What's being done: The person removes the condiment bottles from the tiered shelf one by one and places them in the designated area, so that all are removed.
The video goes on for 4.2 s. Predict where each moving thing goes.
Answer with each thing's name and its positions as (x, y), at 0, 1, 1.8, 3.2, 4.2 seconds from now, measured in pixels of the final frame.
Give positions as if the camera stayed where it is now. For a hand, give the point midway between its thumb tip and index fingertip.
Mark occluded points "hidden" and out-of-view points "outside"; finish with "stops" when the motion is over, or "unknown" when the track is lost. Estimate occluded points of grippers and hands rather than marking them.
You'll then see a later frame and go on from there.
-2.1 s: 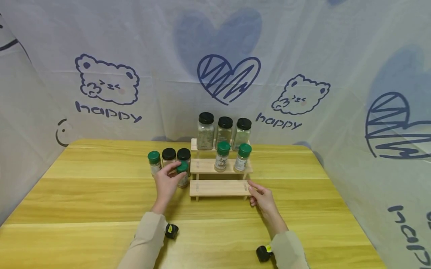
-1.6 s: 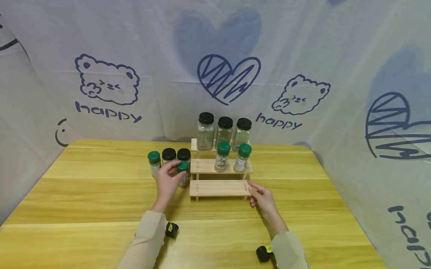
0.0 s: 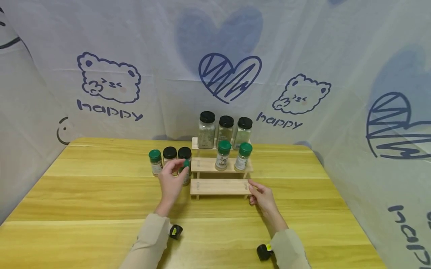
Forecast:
left hand: (187, 162) (205, 157) (217, 150) (225, 145) (218, 148)

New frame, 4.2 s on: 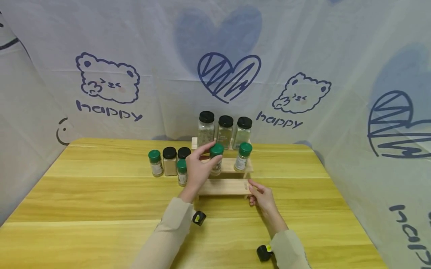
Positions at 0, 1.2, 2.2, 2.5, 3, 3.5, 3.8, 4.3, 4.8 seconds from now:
green-capped spice bottle with picture label: (216, 160) (205, 174) (189, 179) (184, 182) (174, 180) (171, 176) stops
left hand: (217, 148) (205, 163) (190, 168) (184, 169) (175, 168) (172, 164) stops

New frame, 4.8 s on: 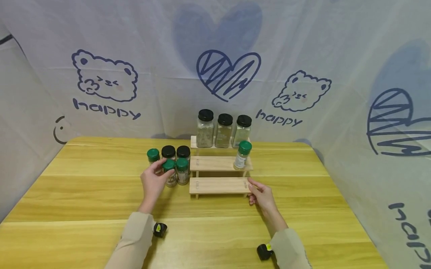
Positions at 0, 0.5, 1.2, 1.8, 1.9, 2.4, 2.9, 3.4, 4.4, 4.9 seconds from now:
left hand: (172, 162) (171, 163) (170, 163) (175, 166) (177, 167) (186, 169) (195, 168) (207, 167) (226, 160) (233, 156)

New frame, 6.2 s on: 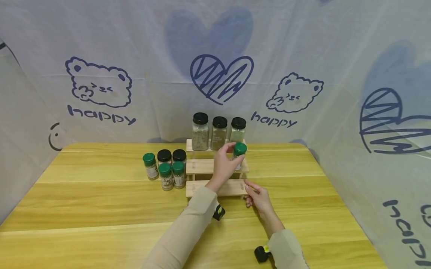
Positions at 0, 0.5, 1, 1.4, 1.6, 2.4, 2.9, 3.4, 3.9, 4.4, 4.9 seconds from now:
green-capped spice bottle with white label: (238, 157) (238, 158) (234, 161) (231, 163) (229, 164) (215, 169) (205, 173) (193, 177) (181, 180) (165, 181) (150, 180)
left hand: (238, 149) (238, 150) (234, 151) (231, 153) (229, 154) (216, 159) (206, 163) (194, 167) (182, 171) (165, 173) (152, 170)

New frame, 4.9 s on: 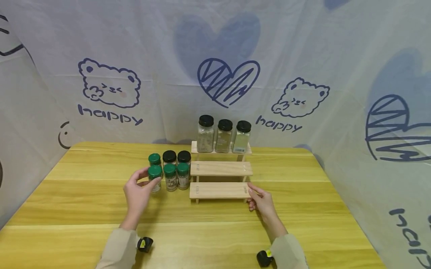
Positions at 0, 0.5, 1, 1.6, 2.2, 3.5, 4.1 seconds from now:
left hand: (158, 170) (158, 167) (158, 167) (158, 168) (155, 167) (181, 163) (189, 159)

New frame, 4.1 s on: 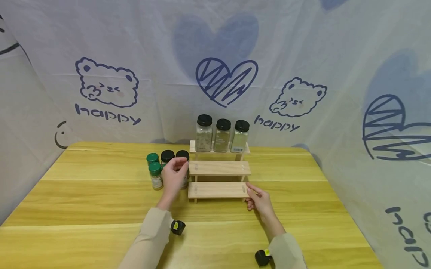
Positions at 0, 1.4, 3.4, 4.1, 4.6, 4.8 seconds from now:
large black-lidded glass spice jar: (203, 134) (203, 134) (203, 134) (201, 135) (200, 143) (198, 147)
left hand: (188, 159) (199, 133) (204, 124) (202, 124) (200, 132) (199, 136)

